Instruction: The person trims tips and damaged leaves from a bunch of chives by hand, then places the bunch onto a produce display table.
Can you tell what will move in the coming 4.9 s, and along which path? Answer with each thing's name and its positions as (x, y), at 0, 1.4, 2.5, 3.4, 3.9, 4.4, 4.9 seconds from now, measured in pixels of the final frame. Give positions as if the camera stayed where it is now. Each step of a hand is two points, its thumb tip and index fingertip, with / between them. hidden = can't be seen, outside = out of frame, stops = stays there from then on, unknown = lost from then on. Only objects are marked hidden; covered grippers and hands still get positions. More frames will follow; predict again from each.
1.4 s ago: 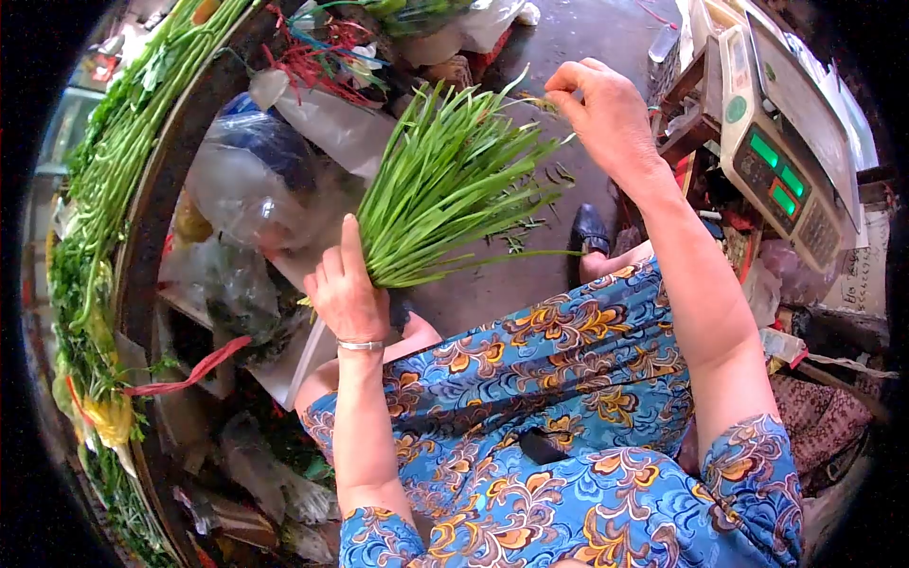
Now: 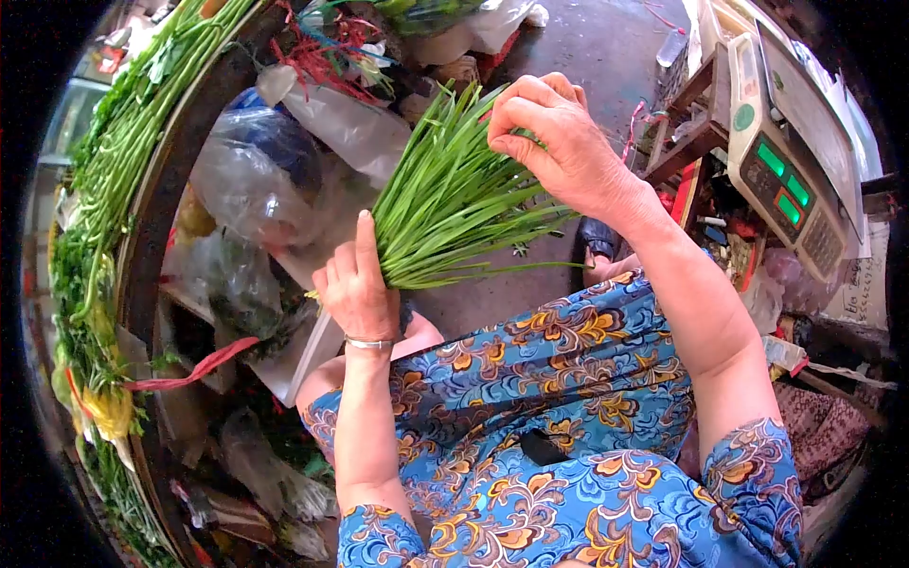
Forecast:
bunch of green chives: (447, 199) (471, 225) (454, 224) (460, 207) (482, 221) (494, 229) (495, 226)
left hand: (376, 257)/(364, 210) (394, 257)/(399, 215) (384, 258)/(385, 212) (378, 262)/(375, 215) (392, 259)/(392, 216) (400, 263)/(404, 219) (401, 259)/(404, 215)
right hand: (499, 145)/(502, 142) (493, 149)/(498, 146) (490, 213)/(497, 202) (526, 111)/(525, 97) (518, 128)/(516, 126) (508, 139)/(511, 137) (500, 134)/(501, 136)

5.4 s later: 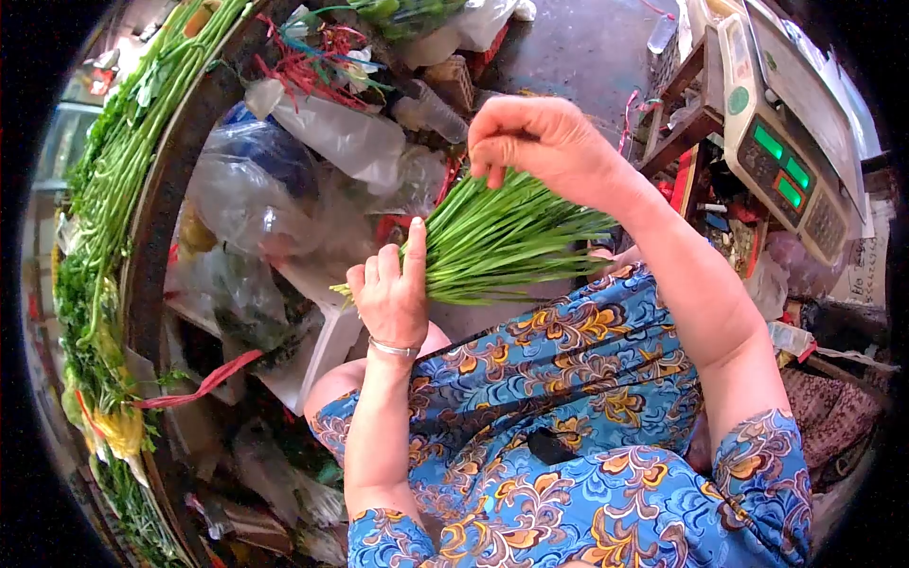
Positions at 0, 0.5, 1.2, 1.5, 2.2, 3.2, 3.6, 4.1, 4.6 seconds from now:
bunch of green chives: (497, 234) (483, 231) (490, 232) (492, 230) hidden (394, 183) (385, 188) (404, 194) (417, 199)
right hand: (476, 153)/(479, 159) (507, 167)/(502, 155) (506, 136)/(511, 128) (516, 125)/(523, 120) (530, 102)/(519, 83) (539, 71)/(541, 62) (539, 78)/(543, 58) (502, 104)/(509, 97) (483, 122)/(478, 117)

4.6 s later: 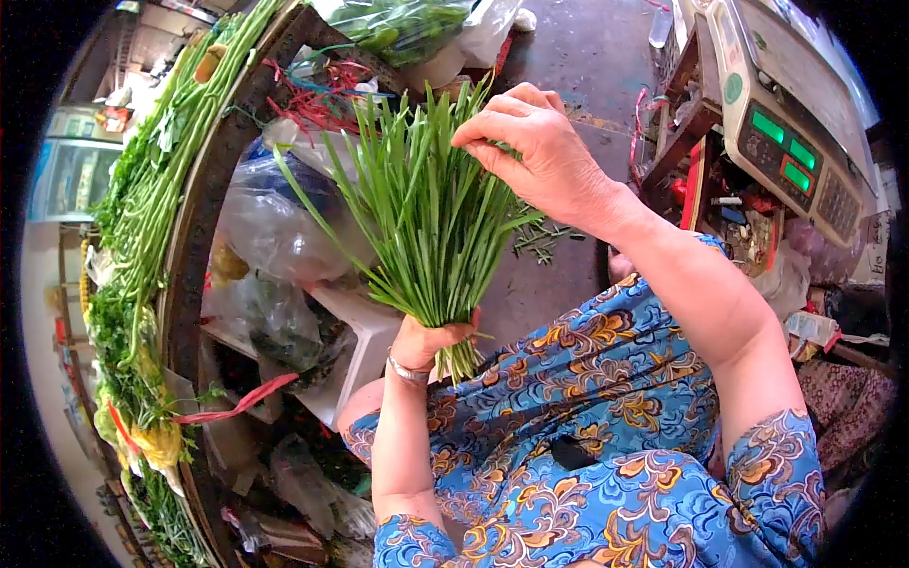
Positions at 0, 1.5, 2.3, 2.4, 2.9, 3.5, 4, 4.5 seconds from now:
bunch of green chives: (430, 224) (411, 233) (442, 238) (451, 242) (460, 251) (457, 252) (434, 232) (448, 242)
left hand: (469, 334)/(471, 305) (452, 330)/(462, 315) (477, 323)/(481, 296) (484, 324)/(487, 296) (494, 330)/(495, 294) (491, 327)/(490, 290) (475, 318)/(475, 292) (486, 323)/(484, 290)
right hand: (475, 151)/(470, 146) (482, 172)/(475, 169) (465, 169)/(464, 164) (455, 193)/(454, 186) (461, 214)/(458, 212) (461, 222)/(460, 214) (483, 126)/(486, 122) (459, 216)/(448, 205)

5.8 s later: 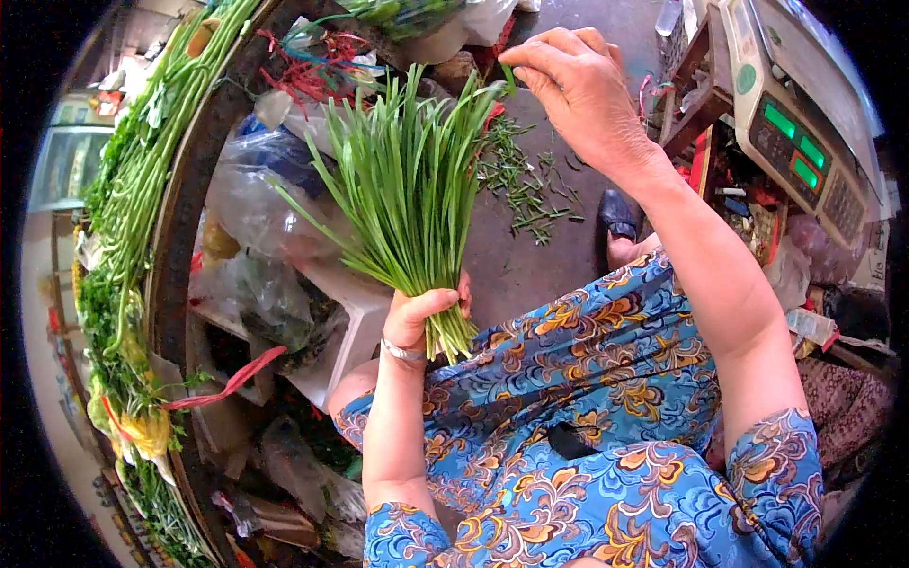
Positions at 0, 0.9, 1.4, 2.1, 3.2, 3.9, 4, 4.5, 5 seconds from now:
bunch of green chives: (409, 210) (406, 209) (410, 205) (419, 205) (374, 161) (132, 478) (136, 491) (165, 492) (167, 490)
left hand: (451, 292)/(456, 266) (444, 303)/(458, 284) (452, 307)/(464, 275) (457, 309)/(466, 297) (345, 315)/(292, 279) (183, 526)/(158, 524) (183, 538)/(161, 538) (191, 546)/(182, 538) (202, 539)/(175, 527)
right hand: (519, 73)/(516, 62) (500, 108)/(498, 101) (496, 142)/(497, 136) (514, 85)/(508, 75) (477, 161)/(472, 139) (464, 200)/(451, 192) (463, 201)/(451, 195) (493, 212)/(484, 210) (477, 246)/(470, 240)

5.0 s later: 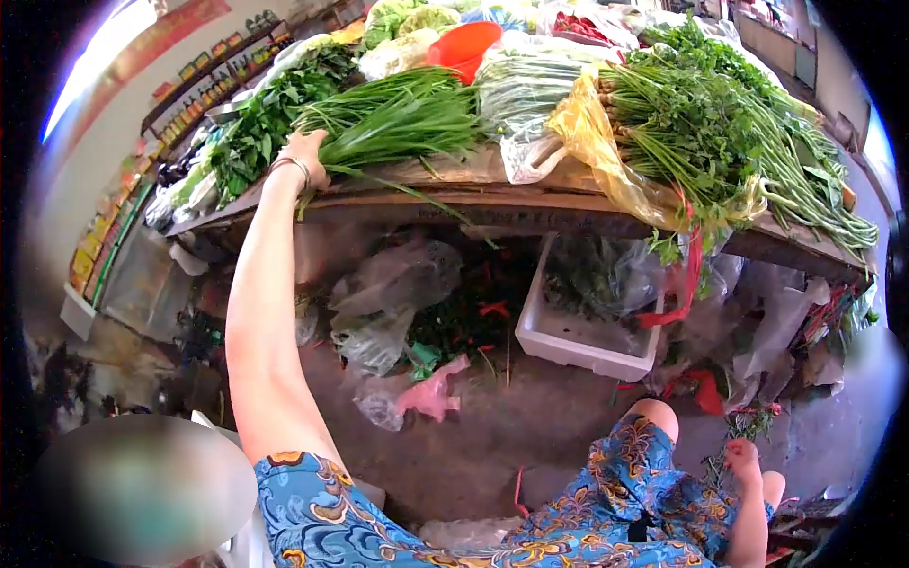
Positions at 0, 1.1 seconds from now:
left hand: (321, 185)/(323, 134) (328, 133)/(330, 118)

